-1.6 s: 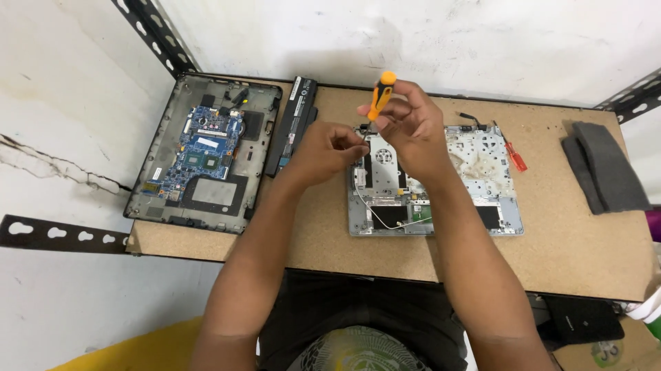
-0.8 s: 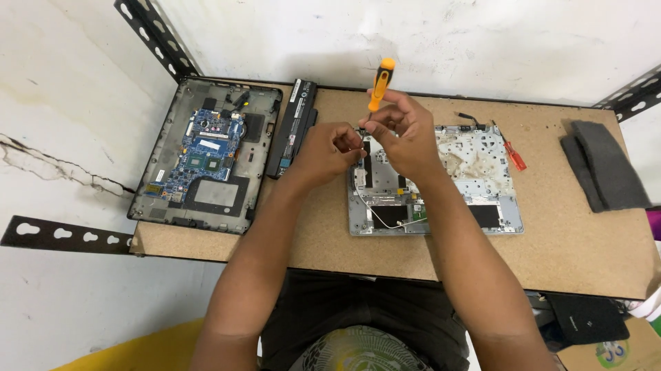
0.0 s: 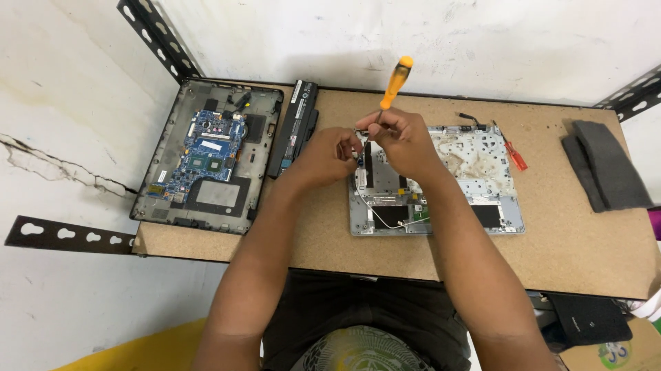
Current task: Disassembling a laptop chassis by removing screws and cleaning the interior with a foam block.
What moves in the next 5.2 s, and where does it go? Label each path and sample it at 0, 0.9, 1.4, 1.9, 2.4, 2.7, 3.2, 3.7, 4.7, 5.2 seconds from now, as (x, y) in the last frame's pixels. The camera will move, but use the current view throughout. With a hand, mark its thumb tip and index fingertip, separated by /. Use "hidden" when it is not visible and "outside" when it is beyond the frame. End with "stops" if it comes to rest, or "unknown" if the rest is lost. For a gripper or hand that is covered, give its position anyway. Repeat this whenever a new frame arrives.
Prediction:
orange and black screwdriver: (390, 95) (399, 84) (395, 86) (393, 92) (391, 93) (398, 90) (419, 92) (417, 94) (350, 147) (361, 145)
left hand: (354, 162)/(358, 155) (355, 169)/(359, 168) (345, 161)/(349, 166) (304, 178)/(302, 191) (299, 183)/(304, 188) (325, 155)/(330, 150) (340, 102)/(344, 110) (322, 100)/(330, 95) (316, 97)/(321, 90) (359, 122)/(352, 115)
right hand: (365, 124)/(360, 126) (378, 116)/(373, 107) (375, 117)/(371, 110) (363, 126)/(368, 119) (362, 125)/(368, 120) (362, 124)/(368, 117) (419, 91)/(426, 86) (433, 86)/(431, 87) (337, 152)/(345, 147) (344, 147)/(362, 150)

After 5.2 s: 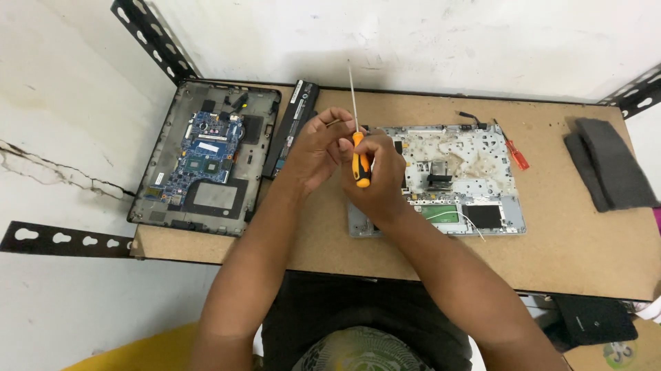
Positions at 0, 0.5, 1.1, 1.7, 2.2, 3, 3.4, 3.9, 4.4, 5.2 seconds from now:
orange and black screwdriver: (358, 146) (363, 148) (495, 76) (519, 119) (509, 121) (505, 121) (502, 122) (502, 122) (501, 121) (456, 131)
small blue circuit board: hidden hidden (357, 147) (354, 136) (355, 142) (348, 139) (348, 140) (338, 128) (285, 140) (366, 123)
left hand: (356, 123)/(350, 115) (357, 128)/(356, 124) (375, 145)/(376, 140) (361, 139)/(361, 126) (355, 146)/(361, 132) (352, 138)/(360, 128) (357, 136)/(362, 133) (355, 126)/(341, 114) (297, 141)/(276, 132) (371, 107)/(351, 103)
right hand: (341, 148)/(359, 151) (347, 143)/(367, 151) (515, 56)/(499, 69) (535, 98)/(519, 113) (518, 101)/(507, 115) (515, 102)/(505, 116) (513, 102)/(502, 118) (515, 100)/(506, 116) (513, 97)/(502, 117) (460, 145)/(452, 138)

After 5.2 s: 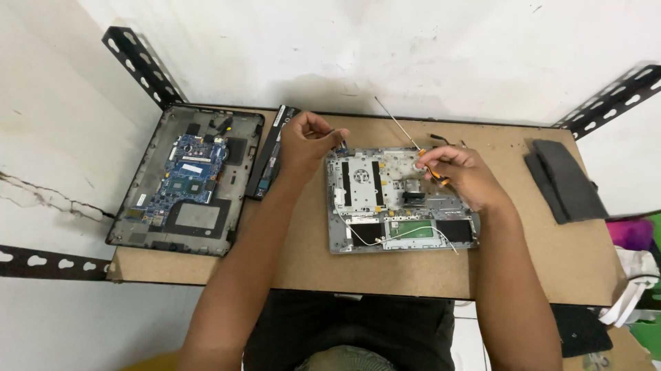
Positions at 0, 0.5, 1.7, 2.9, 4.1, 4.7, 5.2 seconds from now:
orange and black screwdriver: (423, 154) (425, 163) (383, 152) stops
small blue circuit board: (342, 146) (346, 158) (357, 168) (360, 170) (360, 175) (363, 168) (367, 169)
dark gray foam block: (570, 179) (570, 179) (557, 156) (580, 148) (463, 148) (416, 160) (406, 175)
left hand: (346, 132)/(328, 128) (348, 145)/(328, 138) (349, 151)/(336, 150) (355, 157)/(344, 156) (352, 161)/(348, 154) (354, 164)/(349, 153) (359, 168)/(355, 156)
right hand: (429, 166)/(421, 159) (426, 176)/(419, 162) (554, 157)/(576, 150) (579, 168)/(587, 151) (478, 149)/(468, 134) (405, 156)/(419, 137) (404, 161)/(394, 153)

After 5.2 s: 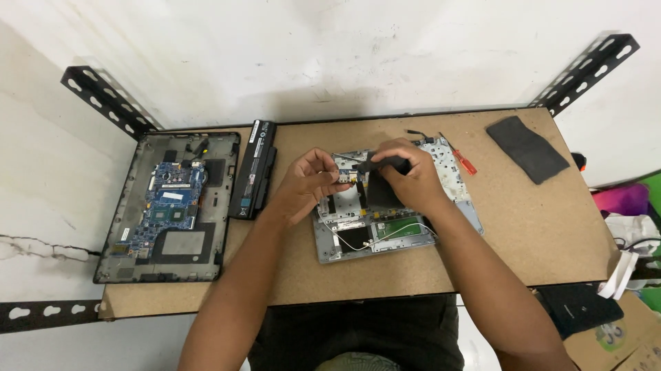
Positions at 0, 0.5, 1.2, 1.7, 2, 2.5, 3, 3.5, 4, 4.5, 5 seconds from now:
small blue circuit board: (347, 176) (346, 173) (343, 167) (342, 165) (346, 166) (347, 168) (344, 166) (343, 165) (343, 167) (334, 161) (337, 160)
dark gray foam block: (385, 177) (381, 162) (374, 160) (367, 176) (370, 176) (376, 162) (384, 160) (406, 158) (410, 157) (404, 161) (398, 161)
left hand: (339, 176)/(333, 165) (334, 172)/(327, 162) (334, 180)/(330, 160) (336, 179)/(329, 160) (341, 180)/(339, 158) (342, 185)/(344, 161) (340, 182)/(343, 159) (340, 183)/(343, 161) (339, 183)/(344, 161) (338, 179)/(338, 143) (336, 175)/(337, 141)
right hand: (382, 163)/(371, 157) (389, 159)/(377, 152) (391, 163)/(396, 160) (372, 186)/(381, 179) (371, 174)/(384, 174) (378, 160)/(385, 150) (384, 153)/(390, 134) (412, 141)/(408, 141) (392, 164)/(410, 147) (404, 151)/(400, 143) (390, 148)/(377, 150)

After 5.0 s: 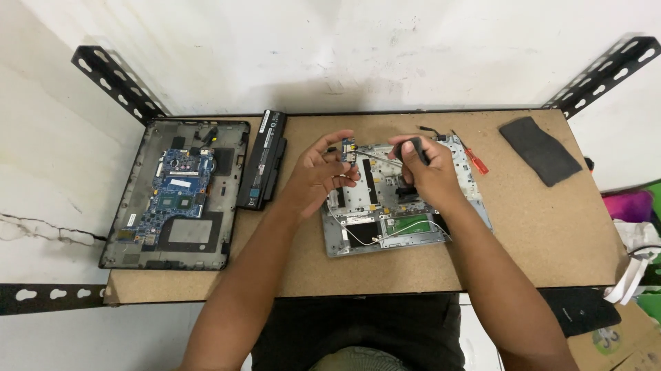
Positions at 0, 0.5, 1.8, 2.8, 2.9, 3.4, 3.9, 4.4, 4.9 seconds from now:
small blue circuit board: (349, 151) (354, 156) (360, 162) (363, 166) (361, 166) (364, 163) (366, 164) (363, 164) (359, 161)
dark gray foam block: (411, 155) (409, 157) (395, 168) (395, 169) (395, 169) (400, 158) (397, 157) (393, 163) (391, 172)
left hand: (348, 167)/(349, 132) (351, 173)/(356, 135) (360, 177)/(358, 148) (363, 181)/(366, 153) (364, 182)/(367, 153) (362, 179)/(365, 148) (364, 181)/(369, 148) (366, 178)/(366, 154) (358, 167)/(359, 161)
right hand: (404, 141)/(390, 143) (414, 137)/(393, 153) (377, 171)/(380, 160) (374, 171)/(381, 161) (375, 171)/(381, 161) (381, 158)/(386, 161) (384, 154)/(382, 154) (374, 168)/(376, 164) (374, 176)/(370, 172)

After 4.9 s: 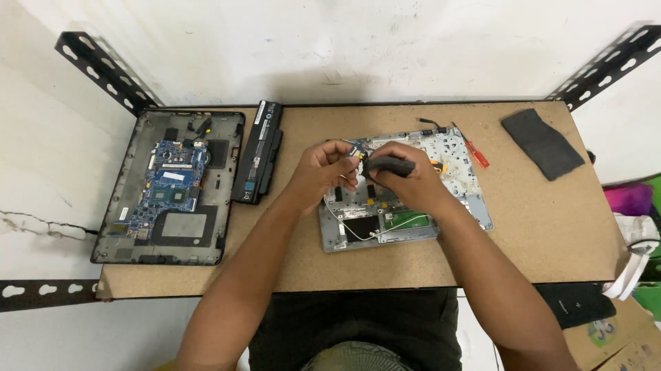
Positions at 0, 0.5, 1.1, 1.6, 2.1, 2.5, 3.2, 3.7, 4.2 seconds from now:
small blue circuit board: (357, 155) (359, 158) (361, 158) (363, 159) (363, 154) (363, 150) (368, 157) (368, 164) (365, 165)
dark gray foam block: (390, 166) (389, 163) (390, 166) (391, 167) (398, 157) (398, 154) (408, 145) (397, 149) (390, 161)
left hand: (356, 161)/(357, 155) (359, 168)/(360, 160) (360, 170)/(363, 164) (362, 169)/(364, 166) (361, 165)/(364, 157) (360, 165)/(361, 152) (364, 175)/(366, 153) stops
right hand: (373, 170)/(369, 166) (371, 167)/(369, 175) (369, 168)/(371, 178) (373, 169)/(372, 175) (383, 159)/(380, 163) (378, 163)/(391, 143) (391, 144)/(403, 143) (381, 150)/(395, 145) (373, 162)/(380, 153)

